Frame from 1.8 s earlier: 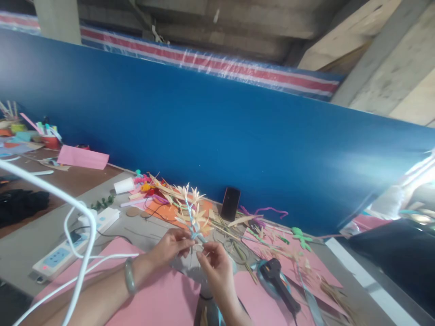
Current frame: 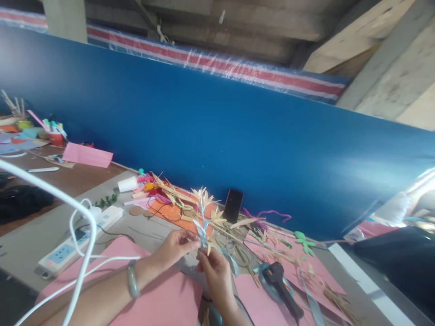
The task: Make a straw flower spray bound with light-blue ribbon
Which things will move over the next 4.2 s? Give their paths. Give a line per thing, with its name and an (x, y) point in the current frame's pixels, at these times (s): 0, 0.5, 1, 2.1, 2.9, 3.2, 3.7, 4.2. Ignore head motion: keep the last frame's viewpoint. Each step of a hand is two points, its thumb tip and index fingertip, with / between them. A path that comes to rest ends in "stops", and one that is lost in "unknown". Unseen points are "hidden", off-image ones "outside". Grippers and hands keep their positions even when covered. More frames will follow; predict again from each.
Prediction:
large straw flower spray with light-blue ribbon: (205, 224) (213, 220) (220, 219) (220, 219) (220, 219) (219, 219) (217, 219) (253, 204)
left hand: (199, 243)/(199, 243) (194, 244)/(194, 251) (196, 241)/(188, 245) (194, 231)/(189, 237) (194, 231)/(188, 241) (192, 226)/(187, 242) (189, 230)/(190, 228) (190, 241)/(193, 237)
right hand: (199, 250)/(200, 261) (204, 247)/(204, 256) (209, 243)/(209, 251) (208, 244)/(209, 251) (207, 245)/(207, 251) (206, 246)/(208, 250) (208, 244)/(209, 252) (239, 227)/(238, 233)

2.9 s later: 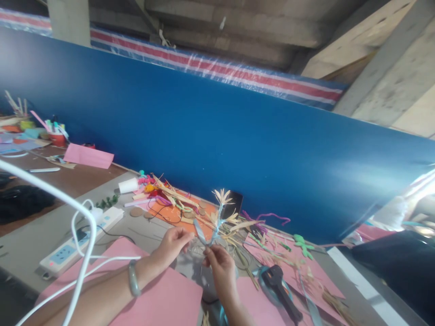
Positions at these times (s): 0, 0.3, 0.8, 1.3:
large straw flower spray with light-blue ribbon: (220, 221) (218, 221) (217, 221) (253, 207)
left hand: (194, 233)/(188, 243) (192, 228)/(187, 244) (189, 232)/(190, 230) (189, 243)/(193, 240)
right hand: (207, 247)/(207, 253) (206, 248)/(208, 252) (208, 246)/(208, 254) (239, 230)/(238, 236)

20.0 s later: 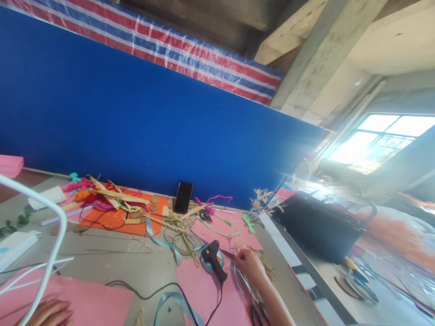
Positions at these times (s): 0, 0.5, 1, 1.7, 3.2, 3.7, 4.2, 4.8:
small straw flower sprig with light-blue ribbon: (233, 244) (245, 218) (163, 216) (119, 220) (129, 221) (119, 229) (127, 222) (135, 223)
right hand: (238, 258)/(240, 263) (240, 233)/(240, 242) (162, 237)/(167, 246) (117, 248)/(125, 243) (133, 239)/(134, 247) (133, 241)/(134, 249) (132, 239)/(134, 248) (132, 242)/(134, 253)

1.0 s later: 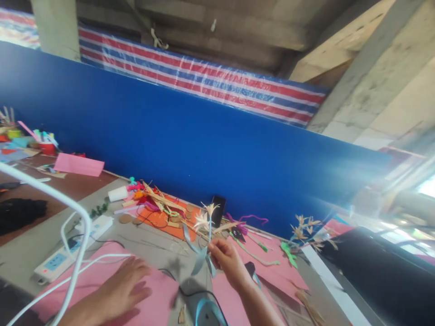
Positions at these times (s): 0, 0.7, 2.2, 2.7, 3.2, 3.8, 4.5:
small straw flower sprig with light-blue ribbon: (208, 225) (175, 220) (176, 223) (168, 230) (174, 225) (181, 227) (177, 230)
left hand: (147, 289)/(150, 277) (175, 240)/(178, 244) (177, 233)/(177, 240) unknown
right hand: (209, 243)/(210, 253) (176, 243)/(179, 241) (179, 241)/(179, 248) (179, 242)/(179, 250) (178, 240)/(179, 249) (178, 242)/(179, 253) (177, 244)/(178, 254)

